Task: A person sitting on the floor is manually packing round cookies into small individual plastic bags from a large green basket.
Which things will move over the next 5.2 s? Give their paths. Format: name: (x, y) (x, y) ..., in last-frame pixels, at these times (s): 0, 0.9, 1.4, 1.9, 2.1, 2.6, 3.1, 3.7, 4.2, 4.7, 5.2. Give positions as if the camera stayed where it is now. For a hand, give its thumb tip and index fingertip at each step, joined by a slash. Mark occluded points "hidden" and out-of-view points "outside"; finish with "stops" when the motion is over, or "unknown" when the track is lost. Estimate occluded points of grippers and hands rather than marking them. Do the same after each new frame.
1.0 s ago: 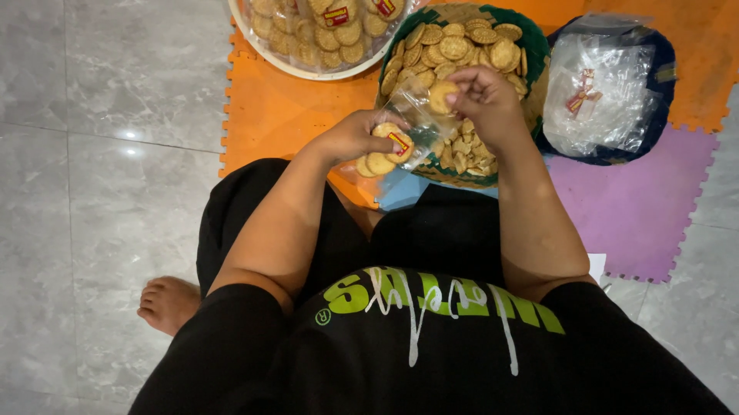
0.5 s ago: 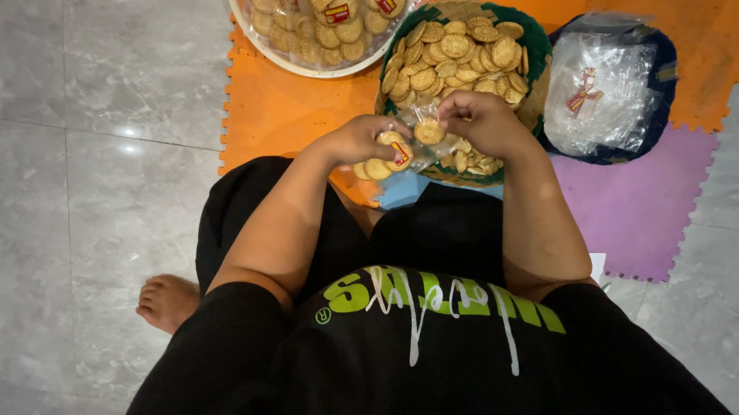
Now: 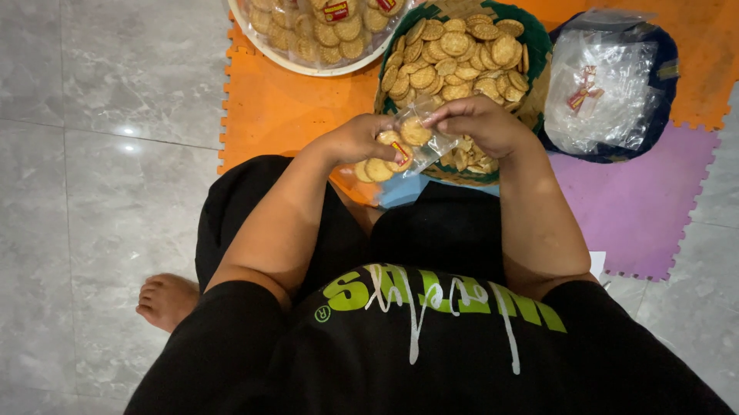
clear plastic cookie bag with red label: (401, 148) (395, 141) (395, 128) (390, 125) (392, 126) (392, 125) (395, 128) (397, 132) (395, 140) stops
round golden cookie: (416, 130) (400, 125) (387, 114) (382, 110) (385, 111) (384, 111) (387, 114) (391, 119) (392, 127) (394, 135) (394, 129)
round golden cookie: hidden hidden hidden hidden hidden hidden (473, 77) (455, 73) (430, 117) (424, 133) (422, 123)
left hand: (400, 160)/(406, 138) (404, 155)/(404, 135) (390, 136)/(394, 124) (388, 131)/(393, 115) (391, 131)/(396, 115) (392, 133)/(395, 120) (394, 134)/(397, 120) (397, 142)/(399, 129) (394, 150)/(395, 135) (397, 159)/(400, 135) (402, 145)/(403, 126)
right hand: (437, 128)/(427, 119) (417, 128)/(416, 111) (501, 79)/(507, 72) (489, 105)/(505, 93) (489, 102)/(504, 91) (492, 92)/(500, 84) (487, 77)/(490, 68) (461, 88)/(478, 65) (444, 115)/(438, 102) (433, 134)/(425, 125) (427, 120)/(425, 100)

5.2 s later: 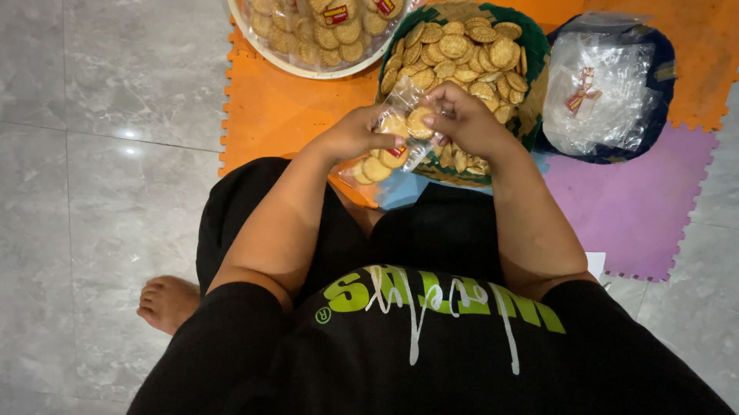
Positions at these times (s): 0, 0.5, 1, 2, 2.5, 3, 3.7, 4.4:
clear plastic cookie bag with red label: (394, 139) (390, 147) (391, 150) (398, 143) (402, 148) (419, 151) (418, 142) (418, 153)
round golden cookie: (421, 122) (408, 142) (407, 151) (406, 134) (411, 139) (428, 141) (424, 133) (424, 145)
left hand: (401, 145)/(402, 126) (398, 117)/(407, 119) (401, 121)/(412, 117) (405, 105)/(402, 102) (393, 89)/(394, 98) (416, 115)/(418, 111) (405, 96)/(407, 100) (409, 116)/(410, 112)
right hand: (426, 119)/(424, 99) (418, 142)/(418, 125) (422, 147)/(420, 136) (410, 113)/(411, 100) (423, 104)/(424, 105) (427, 107)/(435, 111) (415, 96)/(427, 100) (415, 108)/(428, 109)

